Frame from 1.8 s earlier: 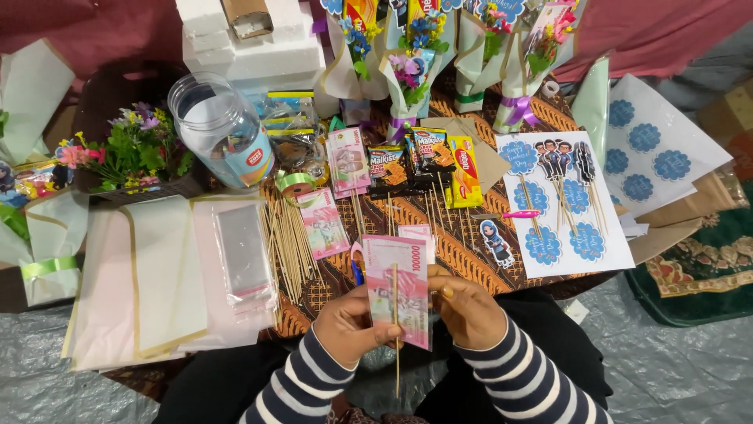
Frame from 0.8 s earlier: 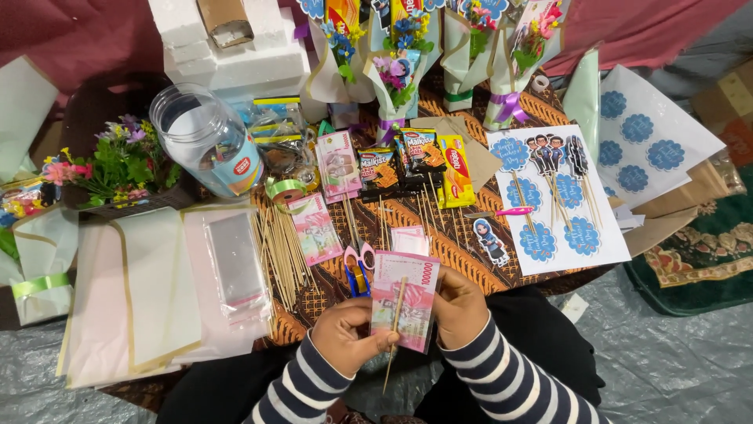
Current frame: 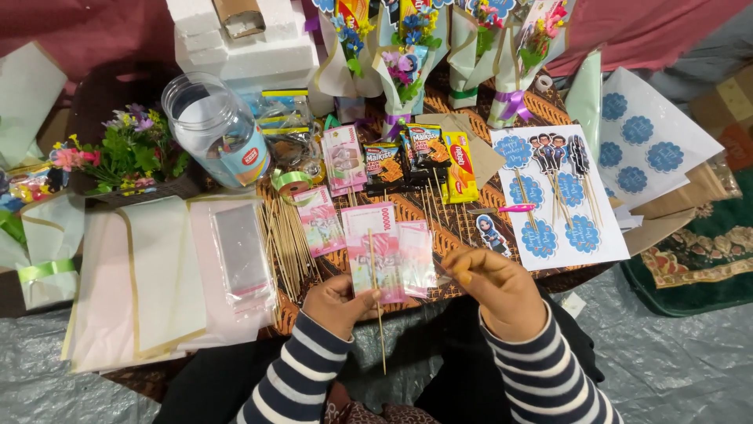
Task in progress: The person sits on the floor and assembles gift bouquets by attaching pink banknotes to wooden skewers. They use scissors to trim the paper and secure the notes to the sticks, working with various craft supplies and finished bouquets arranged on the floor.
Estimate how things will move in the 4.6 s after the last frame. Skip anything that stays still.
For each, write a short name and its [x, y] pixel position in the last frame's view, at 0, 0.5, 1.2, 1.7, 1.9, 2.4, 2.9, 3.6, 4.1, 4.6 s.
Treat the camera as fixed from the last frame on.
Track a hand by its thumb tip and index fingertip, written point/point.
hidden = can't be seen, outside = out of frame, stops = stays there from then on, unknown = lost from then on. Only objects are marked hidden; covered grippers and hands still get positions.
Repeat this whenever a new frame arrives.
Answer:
pink banknote on a wooden skewer: [373, 254] [394, 264] [392, 266] [405, 272] [407, 278] [409, 282] [403, 280] stops
left hand: [375, 299]/[373, 293] [393, 310]/[392, 299] [391, 313]/[391, 300] [402, 319]/[399, 303] [406, 322]/[402, 308] [411, 325]/[406, 310] [408, 322]/[402, 304] [400, 321]/[395, 300] stops
right hand: [461, 281]/[457, 274] [415, 290]/[412, 280] [402, 284]/[402, 274] [441, 261]/[469, 204] [433, 260]/[465, 206] [430, 261]/[463, 208] [446, 262]/[468, 220] [412, 302]/[412, 291] [412, 296]/[410, 282] [412, 302]/[411, 290]

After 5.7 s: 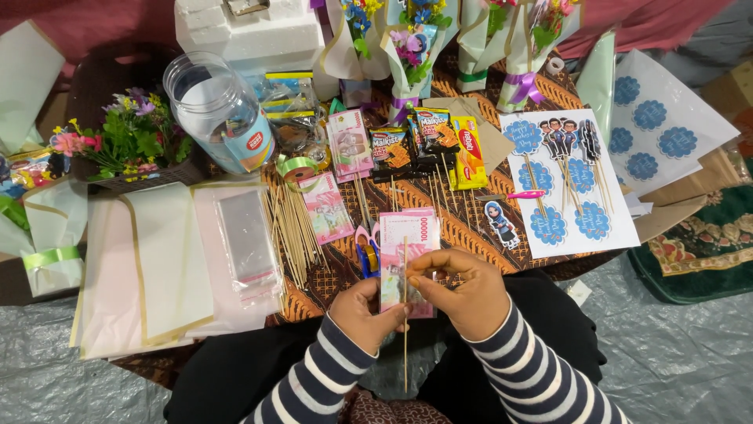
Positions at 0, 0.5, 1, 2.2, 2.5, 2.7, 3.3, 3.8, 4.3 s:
left hand: [404, 313]/[402, 292] [403, 313]/[402, 291] [403, 313]/[402, 289] [400, 304]/[403, 284] [400, 309]/[405, 291] [402, 309]/[406, 296] [403, 309]/[401, 302] stops
right hand: [416, 285]/[415, 271] [412, 288]/[414, 271] [411, 289]/[413, 271] [404, 292]/[409, 279] [411, 282]/[415, 274] [415, 276]/[418, 269] [416, 274]/[422, 268] [415, 278]/[448, 216] [416, 277]/[416, 272]

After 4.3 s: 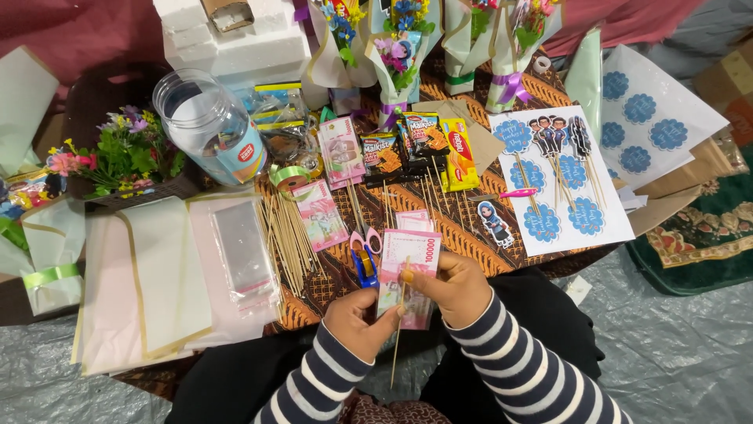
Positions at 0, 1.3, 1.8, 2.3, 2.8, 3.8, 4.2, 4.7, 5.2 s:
pink banknote on a wooden skewer: [407, 280] [397, 293] [394, 304] [387, 294] [385, 289] [371, 266] [353, 256] [378, 266] [379, 270]
left hand: [396, 314]/[396, 308] [392, 310]/[390, 289] [381, 300]/[379, 292] [379, 297]/[374, 287] [379, 294]/[374, 282] [379, 297]/[372, 291] [367, 292]/[363, 281] [381, 304]/[379, 294] [383, 306]/[378, 286]
right hand: [410, 280]/[409, 275] [403, 286]/[402, 284] [398, 297]/[396, 294] [395, 301]/[401, 301] [394, 305]/[391, 301] [393, 302]/[393, 301] [388, 311]/[383, 307] [395, 303]/[392, 286] [394, 303]/[390, 288]

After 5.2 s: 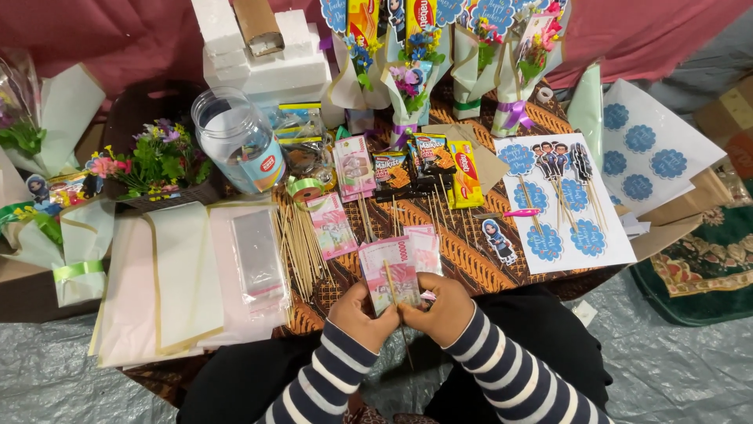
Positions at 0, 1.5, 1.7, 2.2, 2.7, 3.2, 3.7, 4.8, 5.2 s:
pink banknote on a wooden skewer: [391, 278] [408, 293] [408, 294] [406, 297] [408, 300] [410, 301] [405, 306] [414, 303] [403, 293]
left hand: [394, 312]/[389, 293] [404, 309]/[399, 315] [402, 307]/[397, 311] [401, 309]/[393, 315] [401, 313]/[388, 323] [399, 313]/[389, 315] [397, 312]/[396, 315] [407, 315]/[405, 308] [396, 307]/[396, 304]
right hand: [404, 310]/[401, 296] [407, 302]/[407, 276] [408, 300]/[409, 279] [411, 303]/[406, 286] [414, 297]/[413, 294] [409, 300]/[406, 290] [407, 298]/[403, 290] [413, 291]/[411, 286] [408, 304]/[402, 288]

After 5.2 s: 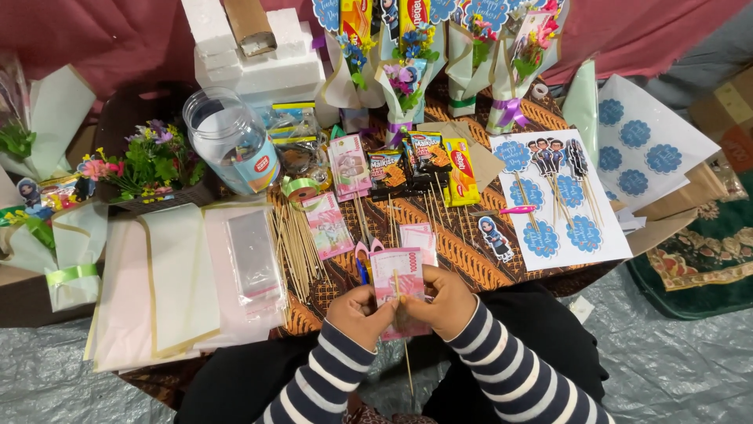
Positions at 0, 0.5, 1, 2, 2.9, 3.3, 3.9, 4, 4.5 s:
pink banknote on a wooden skewer: [400, 293] [382, 273] [382, 270] [410, 299] [339, 246] [327, 262] [333, 255] stops
left hand: [393, 307]/[393, 304] [381, 298]/[379, 281] [386, 304]/[384, 289] [406, 325]/[401, 310] [295, 266]/[325, 250] [341, 273]/[332, 265] [341, 270]/[334, 259] [342, 271]/[335, 259] [330, 261]/[332, 257]
right hand: [405, 304]/[399, 288] [399, 307]/[395, 281] [397, 300]/[397, 291] [430, 276]/[424, 267] [391, 331]/[382, 328] [386, 339]/[376, 334] [383, 334]/[377, 333] [384, 334]/[377, 333] [381, 329]/[383, 325]

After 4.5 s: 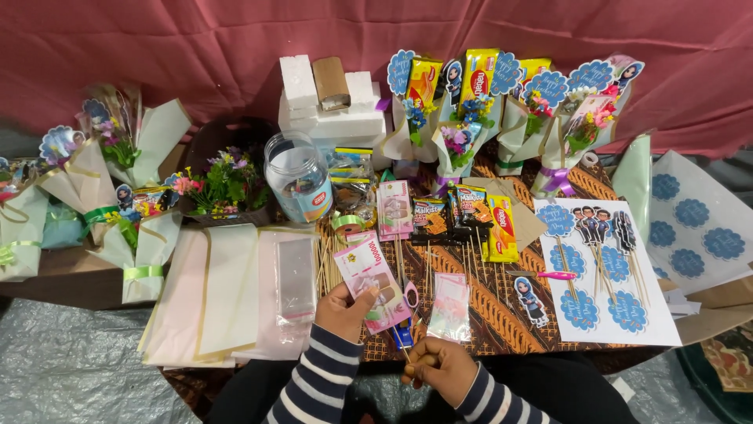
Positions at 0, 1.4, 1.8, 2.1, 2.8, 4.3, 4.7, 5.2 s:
pink banknote on a wooden skewer: [372, 285] [395, 203] stops
pink banknote in a clear sleeve: [451, 306] [451, 306] [451, 306] [447, 302] [439, 308] [231, 283] [250, 279] [265, 271]
left hand: [372, 294]/[373, 291] [325, 259]/[322, 248] [324, 262]/[322, 251] [334, 263]/[332, 254] [401, 294]/[426, 307] [273, 296]/[268, 286] [266, 286]/[266, 284] [279, 268]/[283, 275]
right hand: [409, 369]/[411, 366] [402, 267]/[407, 260] [400, 291]/[399, 278] [444, 359]/[447, 322] [464, 320]/[460, 313] [335, 319]/[354, 324] [343, 320]/[355, 323] [356, 307]/[363, 317]

